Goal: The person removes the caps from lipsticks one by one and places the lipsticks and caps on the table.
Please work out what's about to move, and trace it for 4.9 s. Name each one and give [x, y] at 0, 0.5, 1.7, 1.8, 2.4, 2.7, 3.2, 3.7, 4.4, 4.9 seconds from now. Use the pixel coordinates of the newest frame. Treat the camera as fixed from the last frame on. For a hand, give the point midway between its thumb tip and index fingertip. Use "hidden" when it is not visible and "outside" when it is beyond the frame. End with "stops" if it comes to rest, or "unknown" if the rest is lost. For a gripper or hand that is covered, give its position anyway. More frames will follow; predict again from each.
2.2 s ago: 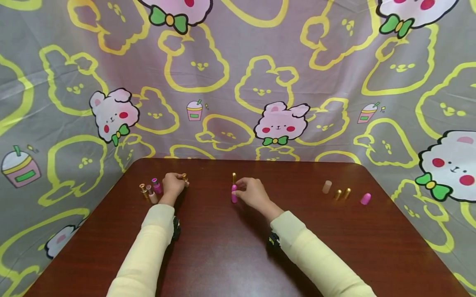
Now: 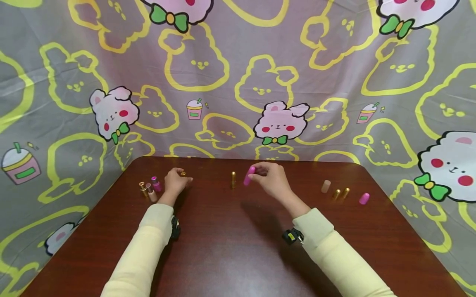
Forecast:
pink lipstick body: [247, 181] [253, 171] [258, 150] [259, 149] [253, 148] [251, 148] [249, 149] [248, 149] [247, 149] [238, 149]
pink lipstick cap: [251, 171] [262, 162] [273, 147] [274, 147] [268, 147] [267, 147] [265, 147] [264, 148] [263, 148] [274, 146]
left hand: [186, 175] [187, 166] [222, 149] [225, 148] [238, 147] [243, 149] [248, 149] [248, 150] [246, 149] [235, 149]
right hand: [250, 174] [259, 164] [271, 147] [272, 147] [267, 147] [266, 147] [264, 147] [262, 149] [261, 148] [273, 146]

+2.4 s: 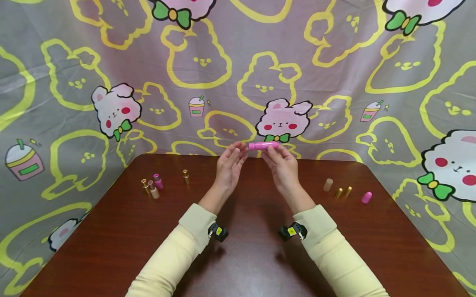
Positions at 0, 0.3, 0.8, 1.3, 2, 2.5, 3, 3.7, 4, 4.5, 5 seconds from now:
pink lipstick body: [256, 146] [254, 147] [252, 147] [251, 147] [249, 148] [240, 147] [228, 149] [211, 154] [206, 156] [201, 161] [190, 164]
pink lipstick cap: [271, 145] [269, 145] [268, 146] [267, 147] [266, 147] [277, 145] [286, 148] [303, 151] [320, 152] [336, 157] [345, 162]
left hand: [240, 145] [246, 147] [250, 148] [250, 148] [249, 148] [238, 148] [225, 150] [211, 153] [203, 158] [199, 162] [192, 164]
right hand: [269, 145] [268, 145] [266, 146] [265, 147] [264, 147] [276, 144] [284, 147] [303, 151] [318, 152] [333, 156] [344, 162]

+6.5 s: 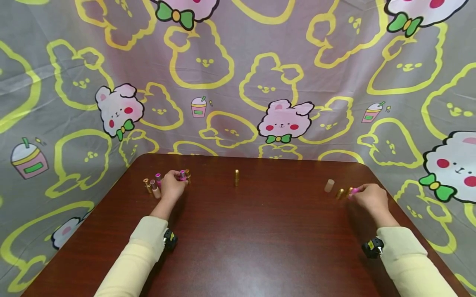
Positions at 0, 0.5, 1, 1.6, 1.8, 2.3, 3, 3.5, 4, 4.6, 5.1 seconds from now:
pink lipstick cap: [354, 192] [353, 199] stops
left hand: [182, 179] [182, 181] [181, 183] stops
right hand: [354, 197] [354, 204] [353, 207] [352, 207] [354, 208] [353, 189] [290, 168] [255, 173] [240, 174] [235, 175] [239, 173]

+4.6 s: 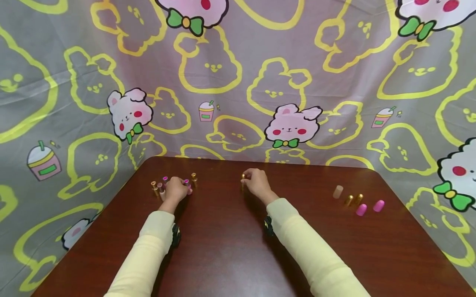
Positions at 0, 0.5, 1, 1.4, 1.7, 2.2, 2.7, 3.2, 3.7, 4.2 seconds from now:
gold lipstick body: [242, 186] [246, 185] [254, 177] [261, 171] [265, 165] [268, 155] [269, 150] [265, 150] [262, 151] [260, 153]
gold lipstick cap: [243, 177] [248, 176] [257, 168] [269, 162] [275, 157] [281, 150] [282, 148] [280, 150] [276, 150] [275, 152]
left hand: [189, 190] [189, 189] [190, 186] [191, 175] [200, 165] [217, 153] [235, 149] [245, 149] [255, 152] [258, 153]
right hand: [242, 179] [246, 177] [255, 172] [267, 164] [274, 158] [280, 150] [283, 147] [282, 149] [278, 151] [276, 153]

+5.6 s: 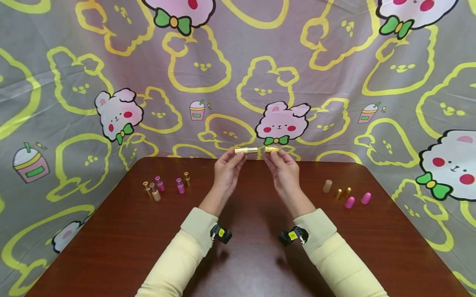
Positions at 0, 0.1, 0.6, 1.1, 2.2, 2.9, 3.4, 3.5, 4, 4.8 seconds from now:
gold lipstick body: [245, 150] [243, 151] [232, 153] [218, 157] [211, 164] [210, 166] [206, 169] [206, 170] [204, 176] [203, 184]
gold lipstick cap: [271, 149] [275, 149] [289, 150] [309, 155] [330, 173] [328, 184] [327, 188] [327, 188] [326, 193] [326, 198]
left hand: [241, 152] [238, 152] [227, 154] [215, 157] [210, 164] [211, 167] [208, 169] [207, 170] [206, 178] [203, 186]
right hand: [272, 149] [276, 150] [290, 150] [310, 154] [332, 173] [328, 187] [328, 190] [328, 191] [327, 195] [327, 202]

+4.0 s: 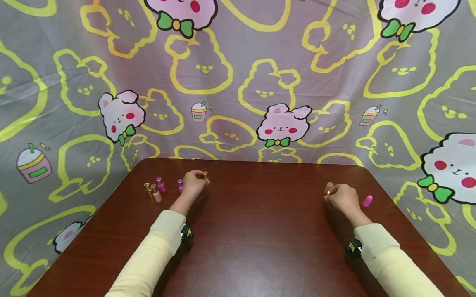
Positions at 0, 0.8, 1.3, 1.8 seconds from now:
gold lipstick body: [205, 177] [205, 185] [204, 187] hidden
left hand: [207, 179] [204, 187] [204, 190] unknown

